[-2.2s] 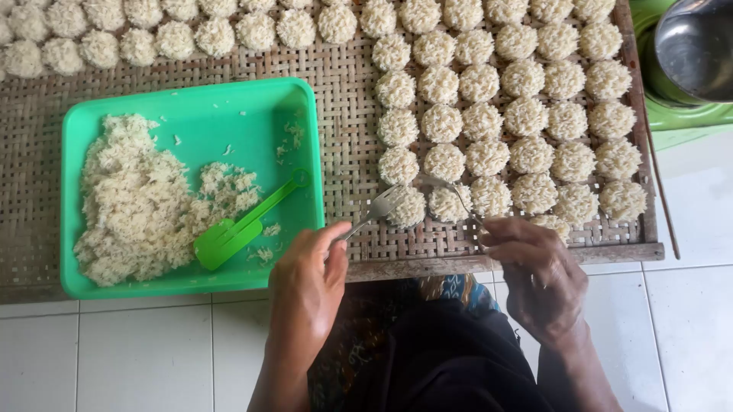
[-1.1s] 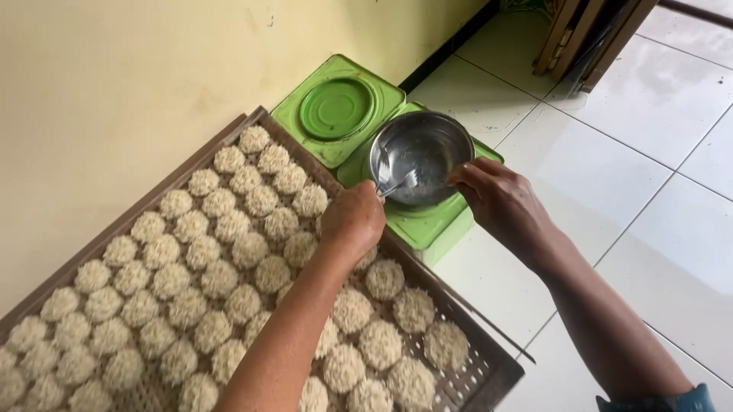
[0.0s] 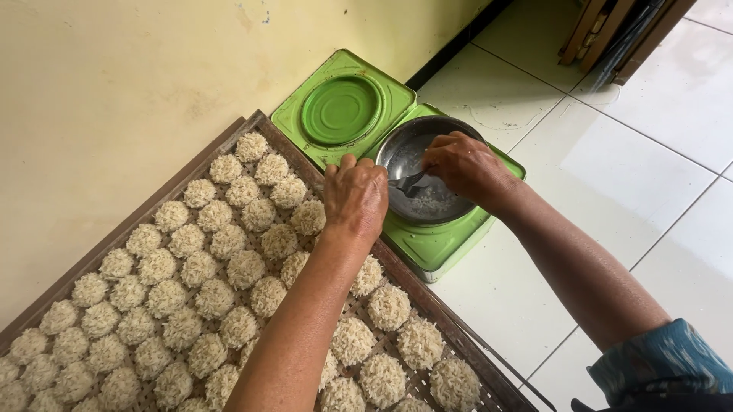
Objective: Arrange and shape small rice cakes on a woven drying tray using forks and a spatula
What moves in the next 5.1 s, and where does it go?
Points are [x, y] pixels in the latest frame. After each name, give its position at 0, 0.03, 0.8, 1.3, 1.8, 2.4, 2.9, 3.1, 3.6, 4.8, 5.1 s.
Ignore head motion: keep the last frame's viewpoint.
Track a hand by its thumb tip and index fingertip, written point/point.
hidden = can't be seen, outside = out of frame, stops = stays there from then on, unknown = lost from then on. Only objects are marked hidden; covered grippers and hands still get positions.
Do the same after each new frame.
metal fork: [395, 183] [395, 185] [369, 201] [270, 392] outside outside outside outside outside outside outside
metal fork: [415, 179] [413, 179] [387, 190] [288, 371] outside outside outside outside outside outside outside
left hand: [372, 182]/[373, 185] [371, 183]/[372, 185] [354, 219]/[356, 219] outside outside outside outside outside outside stops
right hand: [430, 172]/[425, 173] [435, 170]/[432, 171] [418, 157]/[407, 162] [433, 343]/[423, 350] outside outside outside outside outside outside outside

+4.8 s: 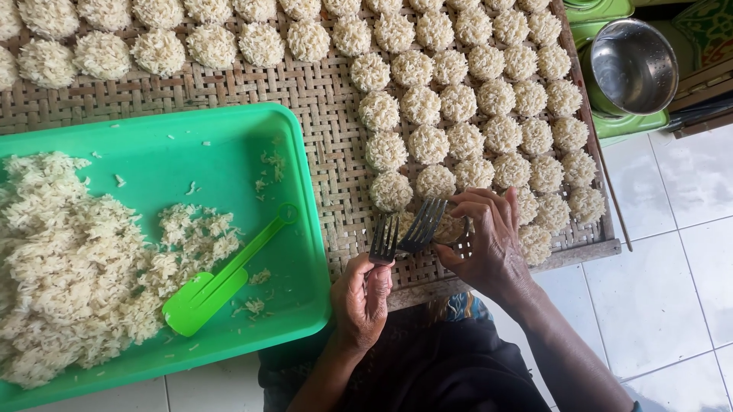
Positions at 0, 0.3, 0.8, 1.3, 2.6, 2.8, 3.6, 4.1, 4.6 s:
metal ring mold: [456, 233] [470, 241] [454, 268] [454, 263] hidden hidden hidden hidden hidden
right hand: [440, 247]/[457, 216] [460, 266]/[483, 227] [452, 294]/[470, 265] [452, 292]/[473, 256] [402, 256]/[401, 219] [399, 256]/[404, 217] [391, 254]/[405, 217] [392, 258]/[400, 215] [398, 255]/[408, 208]

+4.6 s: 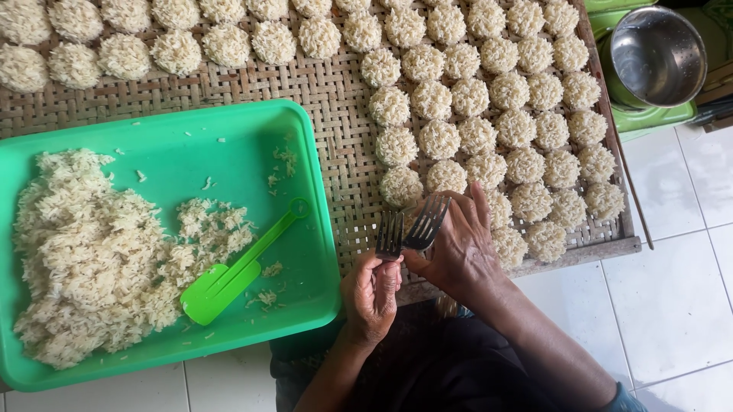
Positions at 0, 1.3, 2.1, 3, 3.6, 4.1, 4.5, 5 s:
metal ring mold: hidden [395, 234] [389, 233] [400, 232] [407, 232] [419, 290] [416, 268] [419, 268]
right hand: [408, 251]/[419, 205] [400, 248]/[407, 211] [450, 233]/[432, 207] [432, 235]/[422, 210] [401, 249]/[413, 198] [411, 293]/[431, 267] [415, 292]/[437, 265] [417, 293]/[435, 260]

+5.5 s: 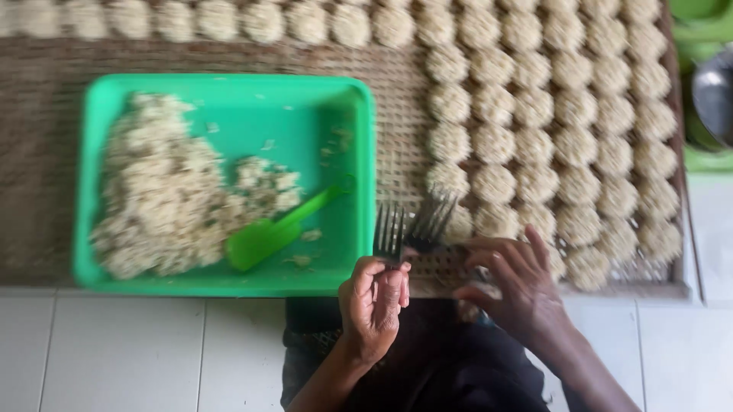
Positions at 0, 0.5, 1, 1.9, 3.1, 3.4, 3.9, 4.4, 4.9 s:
metal fork: [388, 251] [246, 252] [222, 257] [220, 264] [191, 251] [161, 192] [238, 144] [185, 145] [129, 249]
metal fork: [423, 237] [252, 233] [225, 238] [223, 249] [180, 230] [160, 153] [248, 104] [177, 104] [143, 225]
clump of sticky rice: [266, 185] [266, 185] [256, 186] [249, 194] [313, 167] [325, 180] [345, 187] [364, 190] [538, 195]
left hand: [399, 274]/[402, 265] [280, 270]/[292, 260] [260, 269]/[270, 258] [261, 273]/[270, 262] [232, 257]/[239, 248] [193, 217]/[213, 209] [256, 181]/[270, 179] [219, 188]/[231, 188] [181, 309]/[187, 287]
right hand: [455, 292]/[469, 262] [266, 186]/[250, 176] [249, 205]/[232, 179] [251, 198]/[221, 179] [313, 164]/[291, 142] [320, 168]/[296, 159] [347, 174]/[321, 164] [367, 183]/[344, 176] [560, 222]/[523, 178]

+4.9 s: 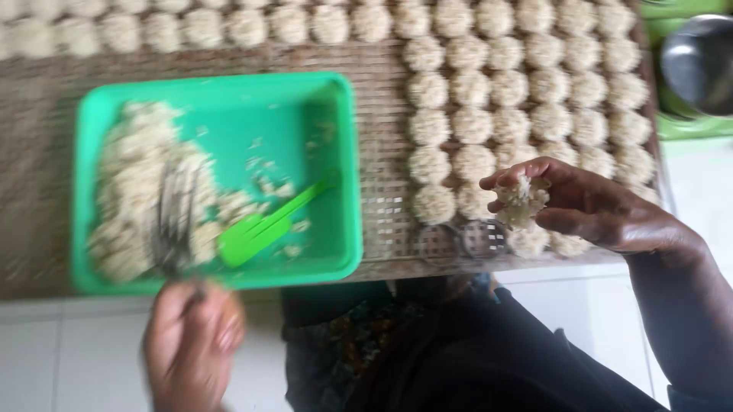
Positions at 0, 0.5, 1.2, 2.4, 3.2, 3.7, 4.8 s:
metal fork: [170, 257] [271, 271] [349, 252] [165, 299] [187, 323] [193, 322] [187, 318]
metal fork: [181, 238] [281, 255] [368, 238] [160, 279] [184, 303] [185, 308] [178, 301]
green plastic spatula: [273, 224] [273, 224] [273, 224] [276, 245] [278, 183] [266, 229] [273, 171]
clump of sticky rice: [521, 200] [554, 241] hidden hidden [479, 257] stops
left hand: [210, 308]/[215, 291] [293, 311]/[301, 304] [357, 286]/[364, 283] [202, 323]/[211, 312] [218, 325]/[224, 316] [226, 323]/[230, 316] [222, 319]/[226, 310]
right hand: [544, 224]/[506, 186] [588, 259]/[554, 220] [524, 260]/[479, 239] [289, 227]/[269, 221] [291, 181]/[273, 180] [253, 219]/[241, 226] [280, 215]/[280, 202]

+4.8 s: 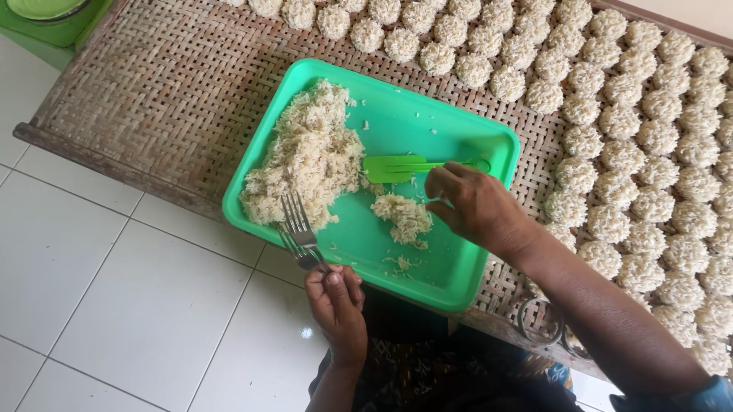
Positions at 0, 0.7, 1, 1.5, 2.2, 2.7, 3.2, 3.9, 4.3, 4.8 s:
metal fork: [308, 260] [309, 256] [311, 253] [308, 248] [313, 250] [358, 258] [500, 299] [517, 318] [517, 325] [524, 324]
metal fork: [307, 241] [309, 237] [309, 234] [308, 232] [313, 236] [360, 240] [519, 289] [539, 309] [540, 313] [547, 311]
clump of sticky rice: [405, 217] [449, 204] [465, 216] [483, 218] [580, 329] [621, 341] stops
left hand: [336, 275]/[341, 269] [338, 271]/[341, 267] [337, 270]/[341, 266] [340, 267]/[343, 261] [346, 267]/[348, 268] [391, 286]/[392, 285] [507, 339]/[512, 337] [519, 357]/[523, 351] [520, 363]/[523, 357] [529, 366]/[531, 359]
right hand: [425, 208]/[433, 197] [448, 217]/[434, 170] [468, 230]/[446, 190] [491, 231]/[472, 193] [581, 348]/[559, 309] [722, 389]/[704, 293] [700, 365]/[668, 322] [688, 320]/[694, 303] [636, 307]/[621, 299] [652, 313]/[677, 275]

